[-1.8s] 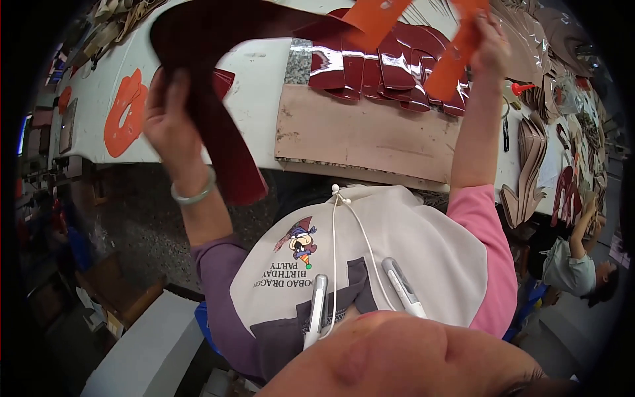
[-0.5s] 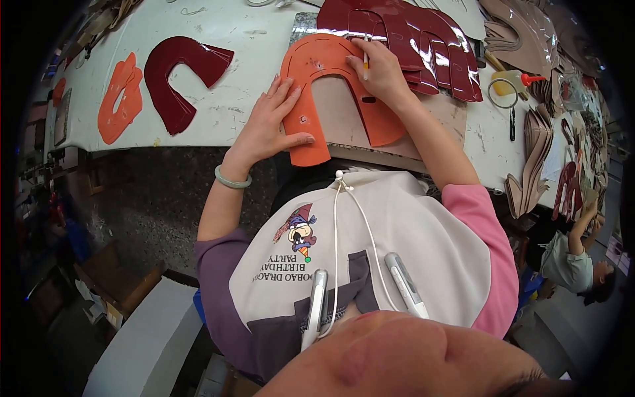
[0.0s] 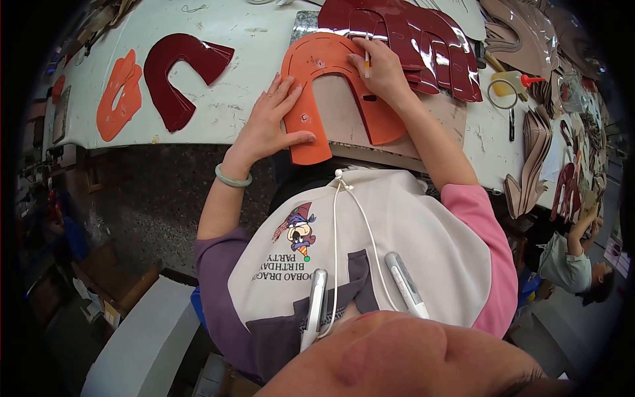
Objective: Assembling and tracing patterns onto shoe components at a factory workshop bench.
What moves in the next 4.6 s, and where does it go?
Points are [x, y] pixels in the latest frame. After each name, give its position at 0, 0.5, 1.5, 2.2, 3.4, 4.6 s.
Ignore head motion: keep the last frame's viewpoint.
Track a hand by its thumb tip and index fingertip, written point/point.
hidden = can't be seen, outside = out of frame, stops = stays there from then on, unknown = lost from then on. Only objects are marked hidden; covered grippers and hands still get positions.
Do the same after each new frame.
orange U-shaped template: [323, 54] [346, 27] [324, 53] [325, 54] [323, 54] [350, 44]
white and yellow marking pen: [367, 63] [371, 65] [378, 70] [334, 97] [381, 90] [422, 57]
dark red U-shaped shoe upper: [332, 72] [319, 55] [307, 114] [306, 117] [300, 117] [286, 69]
left hand: [307, 133]/[301, 86] [276, 59]/[262, 12] [308, 131]/[298, 90] [310, 133]/[301, 92] [305, 134]/[296, 93] [276, 56]/[286, 50]
right hand: [351, 56]/[355, 41] [364, 11]/outside [356, 70]/[367, 50] [319, 107]/[312, 102] [372, 92]/[372, 89] [390, 45]/[386, 28]

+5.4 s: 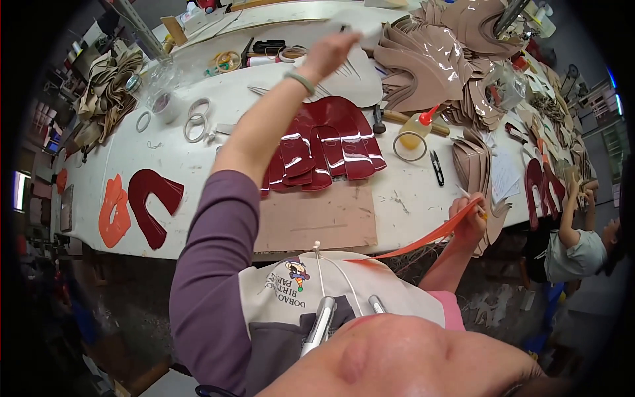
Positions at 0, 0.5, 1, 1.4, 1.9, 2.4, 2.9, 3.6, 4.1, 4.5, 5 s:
orange U-shaped template: [444, 230] [413, 206] [377, 199] [378, 198] [370, 197] [379, 205] [394, 192] [262, 167] [258, 161] [234, 158] [267, 172]
white and yellow marking pen: [480, 212] [454, 183] [406, 168] [407, 171] [397, 159] [414, 169] [421, 156] [287, 144] [298, 145] [305, 145] [297, 171]
dark red U-shaped shoe upper: [146, 182] [146, 182] [146, 182] [146, 182] [164, 176] [153, 185] [161, 154] [256, 221] [256, 227] [256, 227] [275, 186]
white U-shaped shoe piece: [355, 40] [351, 64] [352, 64] [346, 81] stops
left hand: [354, 47]/[358, 41] [271, 89]/[274, 89] [333, 55]/[322, 57] [229, 89]/[214, 83] [156, 199]/[146, 204] [150, 201]/[141, 208] [152, 193]/[154, 180] [241, 202]/[243, 191] [253, 204]/[246, 183] [213, 195]/[218, 173] [261, 228]/[250, 201]
right hand: [474, 209]/[469, 202] [442, 176]/[437, 169] [392, 171]/[388, 166] [397, 174]/[393, 164] [388, 162]/[383, 152] [399, 170]/[393, 161] [412, 158]/[406, 147] [268, 152]/[271, 142] [269, 152]/[272, 139] [271, 141]/[277, 120] [282, 172]/[284, 155]

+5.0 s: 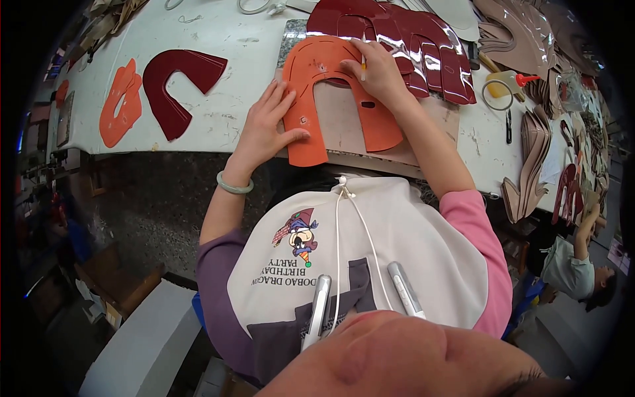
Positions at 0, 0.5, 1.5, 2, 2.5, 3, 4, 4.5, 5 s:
orange U-shaped template: [323, 57] [326, 58] [326, 59] [329, 58] [329, 61] [402, 3] [514, 29] [334, 67] [336, 69]
white and yellow marking pen: [363, 65] [366, 67] [354, 95] [394, 91] [372, 69] [472, 35] [408, 65] [377, 83] [385, 80]
dark red U-shaped shoe upper: [332, 76] [369, 105] [375, 145] [369, 105] [369, 109] [368, 111] [405, 27] stops
dark red U-shaped shoe upper: [172, 62] [172, 62] [172, 62] [172, 62] [172, 62] [175, 59] [321, 49] [367, 123] [370, 125]
left hand: [301, 126]/[293, 89] [304, 132]/[299, 93] [307, 133]/[301, 95] [308, 135]/[301, 95] [305, 136]/[300, 94] [165, 85]/[141, 99] [274, 70]/[269, 57] [300, 126]/[298, 90] [304, 139]/[304, 95]
right hand: [344, 61]/[350, 42] [350, 61]/[354, 41] [337, 109]/[336, 107] [374, 102]/[374, 100] [361, 64]/[369, 52] [433, 26]/[436, 17] [516, 58]/[511, 43] [362, 76]/[369, 60] [366, 80]/[372, 64]

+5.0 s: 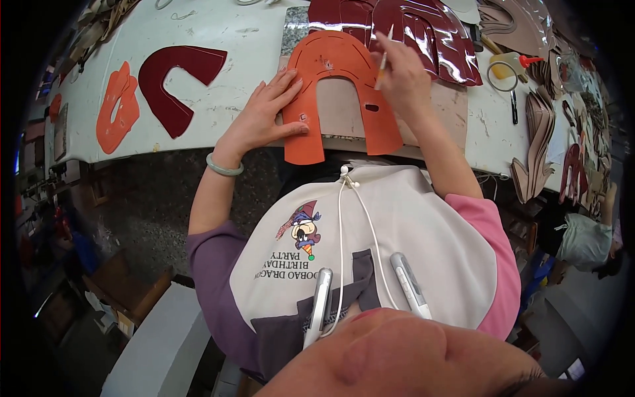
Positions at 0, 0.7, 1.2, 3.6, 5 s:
orange U-shaped template: [331, 54] [329, 55] [327, 56] [515, 48] [349, 54]
white and yellow marking pen: [383, 62] [348, 69] [339, 97] [567, 109] [357, 93]
dark red U-shaped shoe upper: [169, 58] [169, 58] [169, 58] [324, 24] [345, 130]
right hand: [363, 62]/[368, 46] [324, 84]/[326, 80] [328, 109]/[328, 105] [552, 64]/[555, 62] [340, 104]/[336, 101]

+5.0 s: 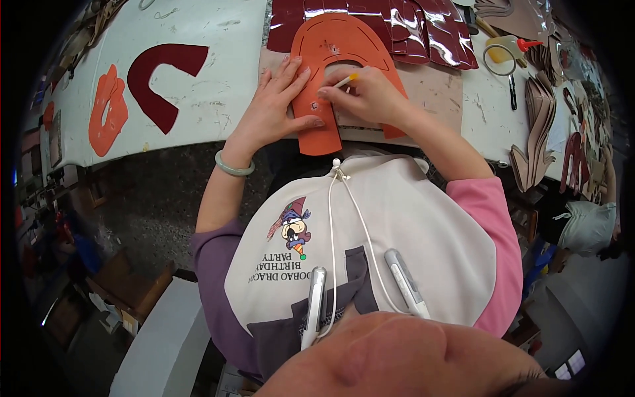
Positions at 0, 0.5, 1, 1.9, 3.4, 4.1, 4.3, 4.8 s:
orange U-shaped template: [337, 40] hidden hidden [324, 46] [334, 32] [328, 39] [325, 39] [316, 39]
white and yellow marking pen: [346, 80] [353, 95] [407, 80] [402, 38] [492, 23] [384, 92] [399, 76] [341, 40]
dark red U-shaped shoe upper: [335, 119] hidden hidden [396, 83] [442, 15] [451, 12] stops
dark red U-shaped shoe upper: hidden hidden hidden hidden [371, 95] [325, 129] [373, 89] [375, 89]
right hand: [329, 93]/[324, 90] [339, 101]/[339, 98] [385, 84]/[389, 82] [373, 32]/[373, 19] [477, 40]/[478, 26] [366, 90]/[363, 78] [366, 66]/[363, 54] [326, 46]/[329, 44]

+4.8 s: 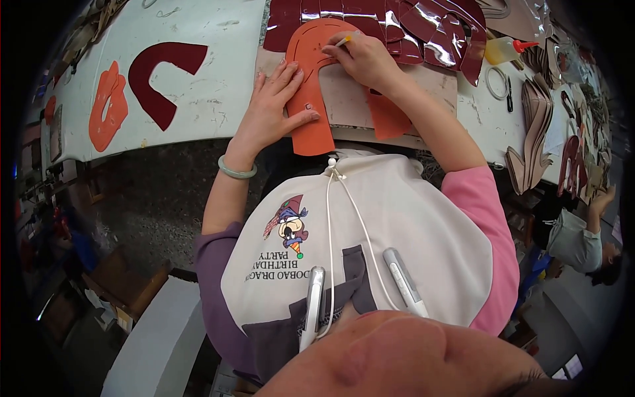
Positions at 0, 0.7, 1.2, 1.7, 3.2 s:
orange U-shaped template: [317, 41] [331, 42] [335, 44] [339, 45] [342, 38]
white and yellow marking pen: [342, 42] [333, 95] [404, 84] [380, 50] [387, 46]
dark red U-shaped shoe upper: [374, 91] [332, 138] [358, 117] [385, 96] hidden
dark red U-shaped shoe upper: [155, 55] [155, 55] [155, 55] [155, 55] [387, 89]
right hand: [328, 48]/[330, 46] [321, 102]/[322, 100] [384, 87]/[384, 85] [365, 38]/[369, 31] [366, 32]/[370, 27]

